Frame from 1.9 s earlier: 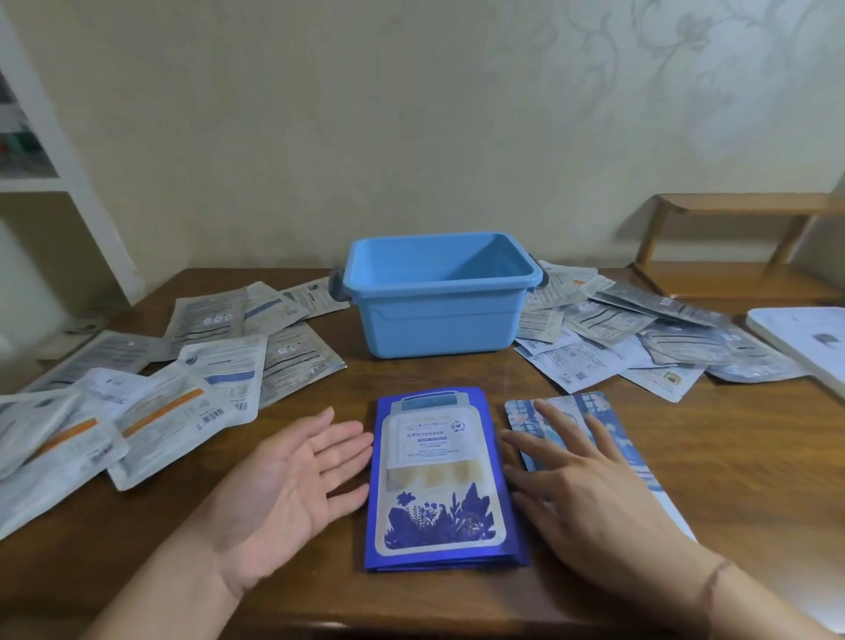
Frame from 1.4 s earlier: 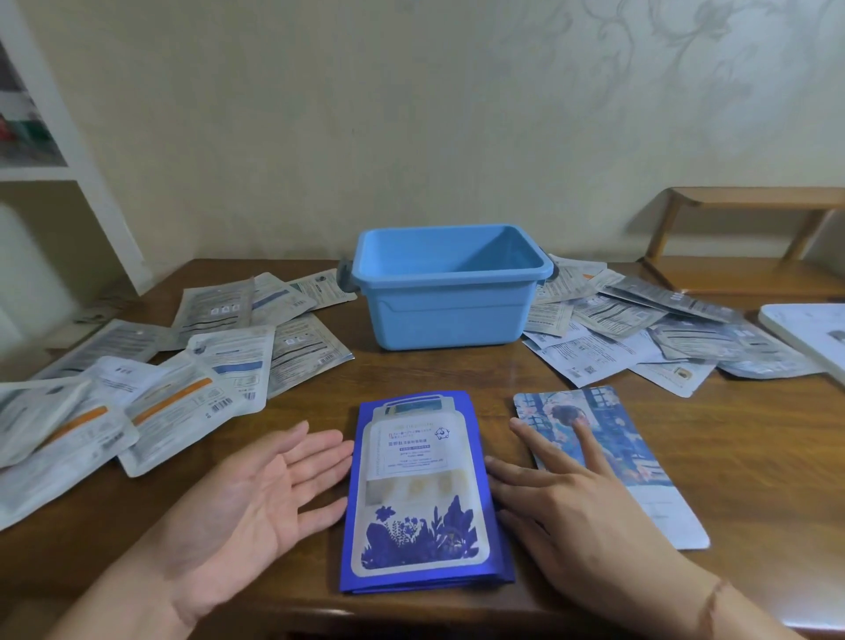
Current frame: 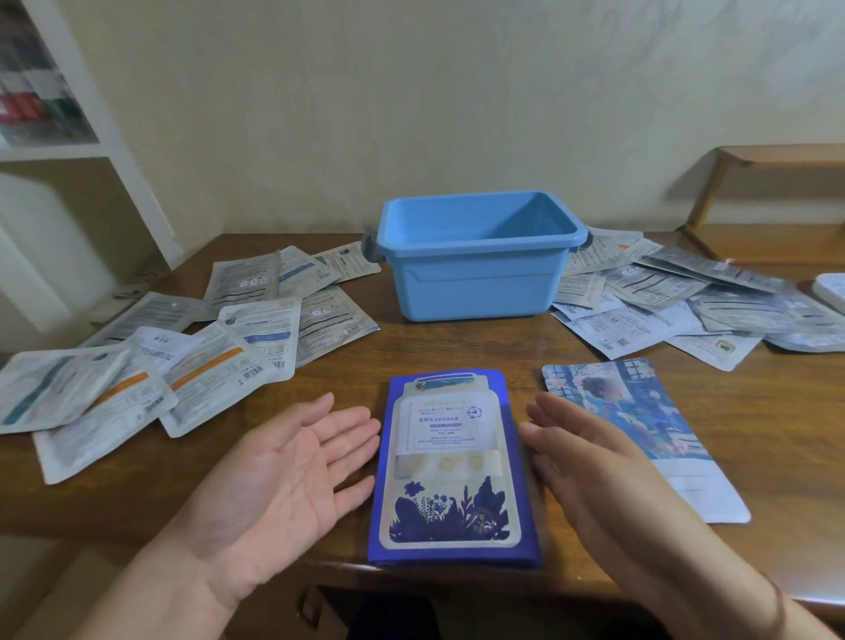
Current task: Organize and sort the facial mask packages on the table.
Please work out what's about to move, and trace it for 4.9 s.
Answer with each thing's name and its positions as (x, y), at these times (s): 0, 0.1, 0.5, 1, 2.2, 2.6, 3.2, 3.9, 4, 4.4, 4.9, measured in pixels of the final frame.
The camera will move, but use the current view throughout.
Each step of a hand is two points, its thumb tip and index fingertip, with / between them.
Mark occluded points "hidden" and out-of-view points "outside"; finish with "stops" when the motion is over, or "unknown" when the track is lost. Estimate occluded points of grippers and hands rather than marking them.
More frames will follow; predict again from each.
blue illustrated mask packet: (640, 435) (640, 435) (640, 435) (603, 471) (583, 392) stops
small white mask sachet: (613, 329) (613, 329) (613, 329) (613, 329) (630, 329) (780, 485) (766, 418) (740, 392) stops
large silver foil mask packet: (652, 286) (652, 286) (652, 286) (652, 286) (652, 286) (652, 286) (652, 286) (756, 337) (778, 334) (834, 349) (834, 349)
white mask packet with teal stripe: hidden hidden hidden hidden hidden hidden hidden (728, 265) (728, 265) (699, 264) (710, 251)
silver mask packet with black stripes: hidden hidden hidden hidden (603, 253) (603, 253) (603, 253) (603, 253) (603, 253) (603, 253) (638, 290)
white mask packet with teal text: hidden hidden hidden hidden hidden (719, 311) (719, 311) (719, 311) (719, 311) (719, 311) (683, 369)
left hand: (340, 407)/(380, 405) (346, 406)/(382, 403) (357, 424)/(374, 391) (544, 570)/(551, 506) (551, 473)/(562, 479) (783, 630)/(719, 501) (829, 502)/(759, 406) (681, 315)/(636, 280) (698, 333)/(649, 291) (700, 399)/(680, 340) (681, 386)/(694, 383)
right hand: (510, 441)/(523, 391) (514, 442)/(521, 402) (527, 458)/(520, 400) (613, 513)/(585, 455) (628, 383)/(625, 339) outside/(762, 545) (788, 375)/(758, 339) (787, 380)/(750, 349) (829, 364)/(774, 363) (677, 293)/(673, 270) (656, 319)/(620, 295)

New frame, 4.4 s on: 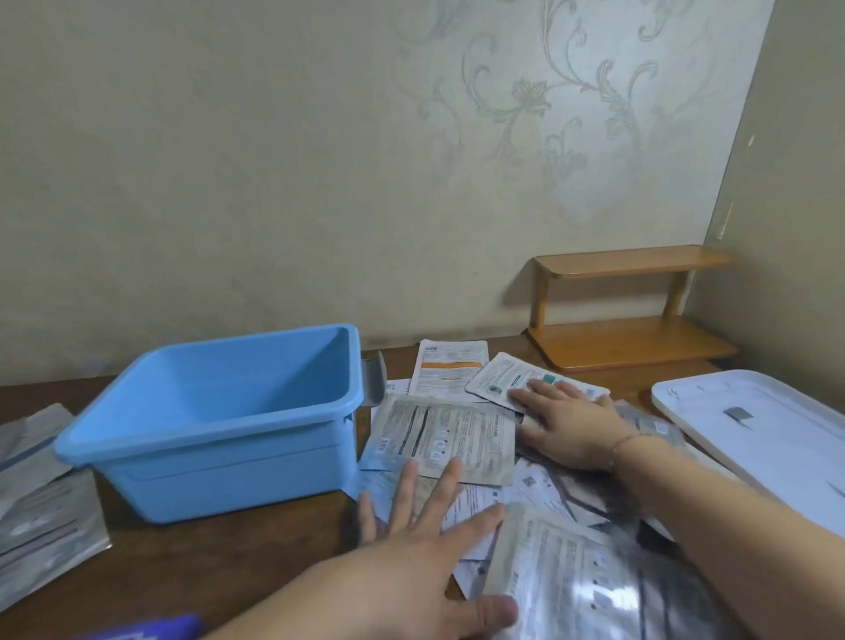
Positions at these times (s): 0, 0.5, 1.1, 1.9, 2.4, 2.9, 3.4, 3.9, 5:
large silver foil mask packet: (594, 587) (594, 587) (594, 587) outside outside stops
white mask packet with teal stripe: (528, 384) (523, 381) (523, 381) (523, 381) (523, 381) (523, 381) (523, 381) (519, 401) (628, 440)
silver mask packet with black stripes: (442, 439) (447, 444) (491, 467) (468, 419) stops
silver foil mask packet: (547, 387) (547, 387) (589, 453) (617, 446) (560, 415) (574, 448) (502, 423) hidden hidden
white mask packet with teal text: (473, 521) (484, 579) (472, 580) (472, 580) (569, 612) (548, 617) stops
crinkled silver mask packet: (651, 456) (651, 456) (651, 456) (651, 456) (651, 456) (651, 456) (651, 447) (639, 507) hidden
left hand: (519, 610)/(504, 501) (482, 608)/(509, 585) (480, 478)/(458, 425) (481, 534)/(489, 458) (533, 626)/(536, 520) (572, 448)/(556, 436) (521, 459)/(475, 411) (515, 449)/(482, 405) (478, 529)/(462, 446)
right hand: (508, 424)/(509, 389) (467, 482)/(440, 440) (565, 484)/(576, 475) outside/(641, 639) (544, 488)/(536, 435) (491, 570)/(450, 541) (636, 544)/(605, 490) (554, 448)/(541, 409) (495, 506)/(471, 444)

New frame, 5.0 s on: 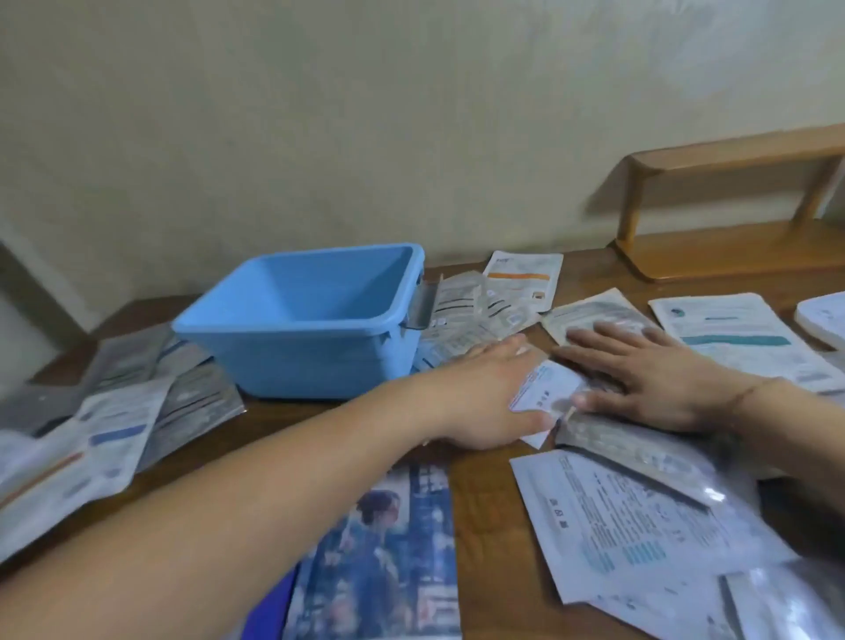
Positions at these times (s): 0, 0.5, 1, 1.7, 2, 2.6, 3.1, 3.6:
blue illustrated mask packet with blue-striped back: (119, 433) (119, 433) (119, 433) (27, 596) outside outside (27, 588) (371, 540)
left hand: (555, 413)/(541, 344) (234, 484)/(274, 434) outside outside/(11, 520) outside outside outside (312, 429)/(312, 412)

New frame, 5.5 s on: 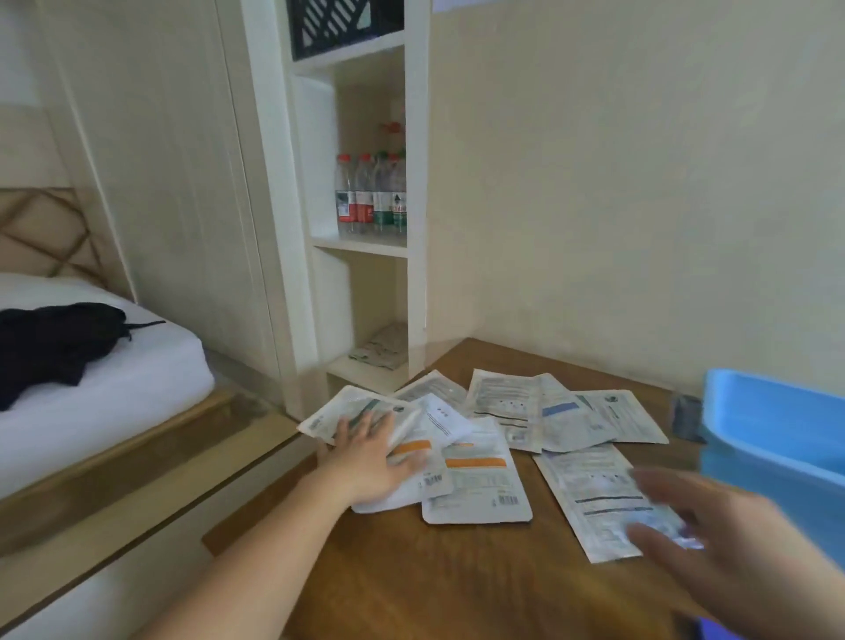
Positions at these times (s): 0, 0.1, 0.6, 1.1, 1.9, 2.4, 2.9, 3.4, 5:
blue illustrated mask packet with blue-striped back: (568, 413) (568, 413) (565, 447) (597, 514) (706, 484) outside outside outside hidden
orange illustrated mask packet with orange-striped back: (409, 472) (417, 482) (407, 566) (381, 563) stops
white mask packet with teal stripe: (354, 416) (359, 422) (373, 477) (376, 477) (376, 477) (376, 477) (376, 477) (376, 477) hidden
left hand: (429, 448)/(391, 405) (423, 469)/(395, 419) (411, 560)/(413, 478) (602, 580)/(606, 492) (710, 542)/(688, 499) outside outside outside unknown
right hand: (606, 529)/(595, 468) (556, 474)/(558, 421) (566, 494)/(560, 483) (620, 582)/(632, 581) outside outside outside outside unknown

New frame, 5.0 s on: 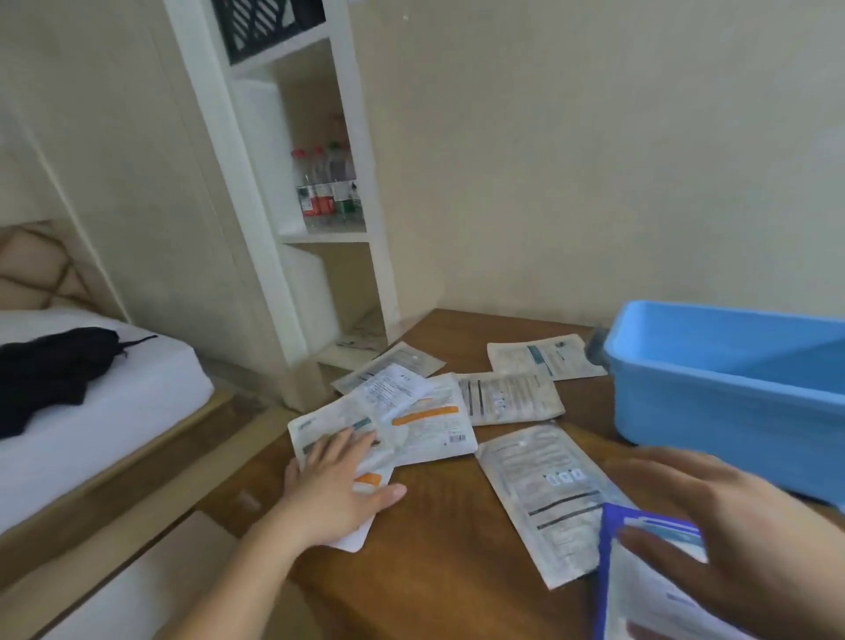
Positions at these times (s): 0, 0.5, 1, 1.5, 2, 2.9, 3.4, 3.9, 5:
orange illustrated mask packet with orange-striped back: (430, 420) (424, 421) (513, 444) (566, 457) outside outside hidden hidden hidden
orange illustrated mask packet with orange-striped back: (359, 501) (359, 501) (359, 501) (359, 501) (359, 501) hidden hidden (352, 490) (292, 552)

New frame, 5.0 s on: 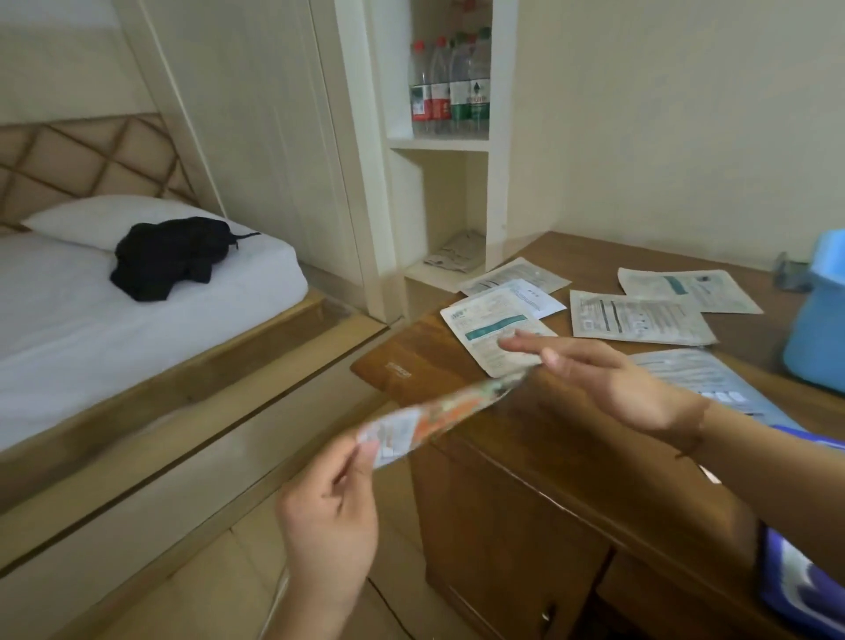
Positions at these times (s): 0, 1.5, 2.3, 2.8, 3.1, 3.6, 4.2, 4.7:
orange illustrated mask packet with orange-striped back: (442, 416) outside outside outside outside hidden hidden hidden
white mask packet with teal stripe: (496, 327) (496, 327) (496, 327) (496, 327) (496, 327) (496, 327) (494, 358) (499, 387)
left hand: (367, 435)/(386, 427) outside outside outside outside (750, 474)/(740, 420) (556, 414)/(531, 370) (584, 453)/(534, 389)
right hand: (530, 352)/(496, 343) outside outside outside outside outside (624, 412)/(609, 360) (593, 345)/(617, 310)

